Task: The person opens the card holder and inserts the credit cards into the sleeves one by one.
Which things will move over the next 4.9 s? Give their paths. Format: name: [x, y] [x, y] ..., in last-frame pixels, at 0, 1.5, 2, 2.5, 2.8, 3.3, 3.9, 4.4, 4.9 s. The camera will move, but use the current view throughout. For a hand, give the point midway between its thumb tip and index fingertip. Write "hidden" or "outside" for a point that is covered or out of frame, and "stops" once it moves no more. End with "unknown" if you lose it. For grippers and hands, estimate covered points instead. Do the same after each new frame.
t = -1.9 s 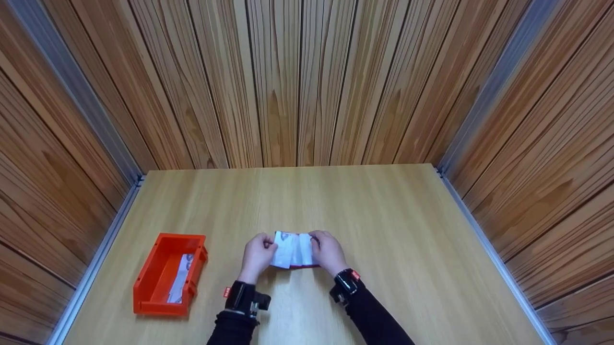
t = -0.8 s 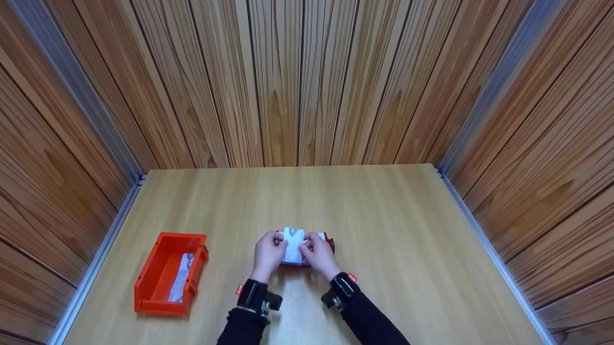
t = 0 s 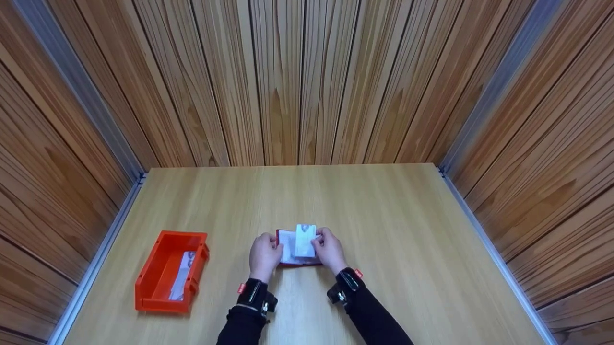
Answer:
white credit card: [305, 241] [308, 242] [306, 246] [306, 246] [304, 246] [300, 247] [293, 247] stops
right hand: [318, 238] [321, 239] [318, 244] [317, 244] [315, 244] [311, 242] [305, 244] stops

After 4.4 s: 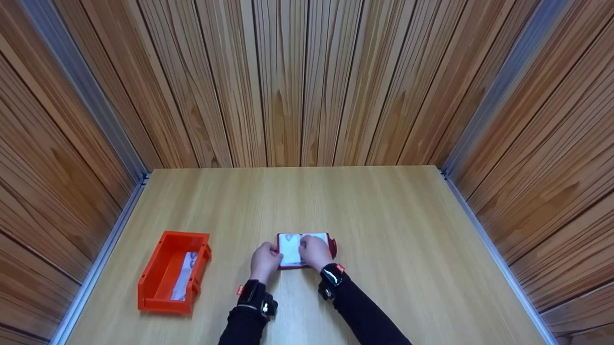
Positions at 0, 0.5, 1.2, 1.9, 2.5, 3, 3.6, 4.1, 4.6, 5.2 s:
right hand: [306, 246] [306, 249] [310, 241] [323, 237] [323, 238] [322, 242] [319, 244] [314, 248] [306, 248] [301, 249]

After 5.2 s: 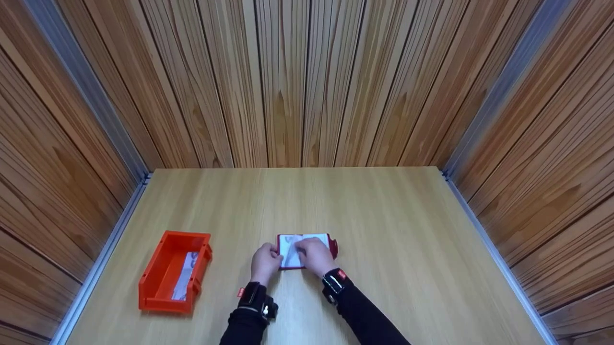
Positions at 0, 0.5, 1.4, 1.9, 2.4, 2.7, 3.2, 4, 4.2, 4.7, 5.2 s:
right hand: [301, 250] [297, 250] [297, 250] [298, 250] [297, 250] [298, 250] [304, 243] [330, 244] stops

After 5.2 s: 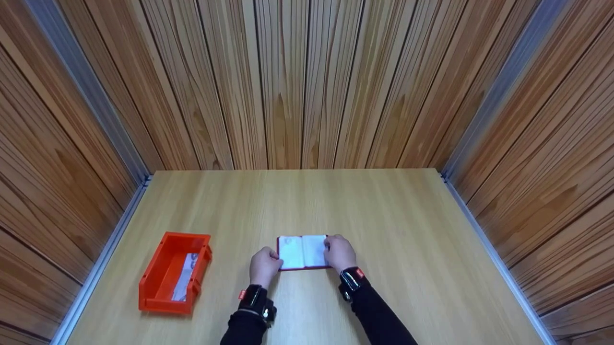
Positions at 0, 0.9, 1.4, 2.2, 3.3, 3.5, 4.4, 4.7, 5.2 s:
left hand: [283, 262] [276, 253] [245, 245] [207, 253] [184, 268] [185, 269] unknown

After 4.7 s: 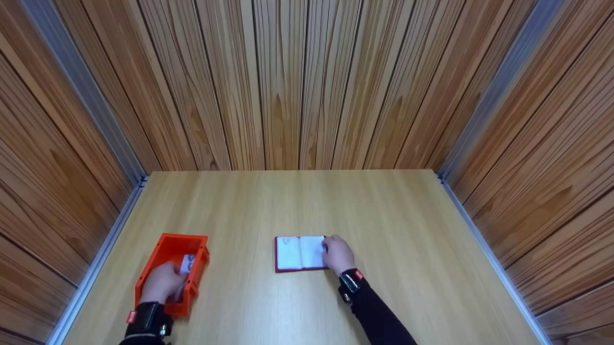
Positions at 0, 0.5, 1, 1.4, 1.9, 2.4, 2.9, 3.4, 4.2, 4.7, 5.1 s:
white credit card: hidden hidden hidden hidden hidden hidden hidden [181, 277] [180, 276] [177, 278] [168, 261]
left hand: [188, 278] [188, 278] [189, 277] [190, 274] [188, 276] [189, 274] [190, 273] [188, 271] [188, 273] [179, 266] [167, 248]

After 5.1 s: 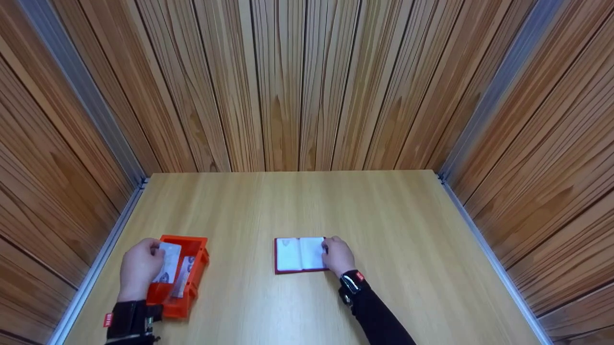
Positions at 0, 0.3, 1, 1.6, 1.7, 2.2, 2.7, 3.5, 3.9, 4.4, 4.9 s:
white credit card: [167, 263] [166, 253] [214, 245] [259, 252] [267, 253] [288, 259] [295, 263] [297, 260] [299, 258] [309, 251] [310, 249]
left hand: [166, 250] [164, 240] [213, 233] [259, 240] [266, 241] [287, 249] [293, 251] [294, 249] [293, 248] [285, 251] [282, 257]
right hand: [329, 251] [328, 251] [328, 251] [328, 251] [328, 251] [328, 251] [322, 245] [310, 256] [312, 254] [322, 247] [323, 245]

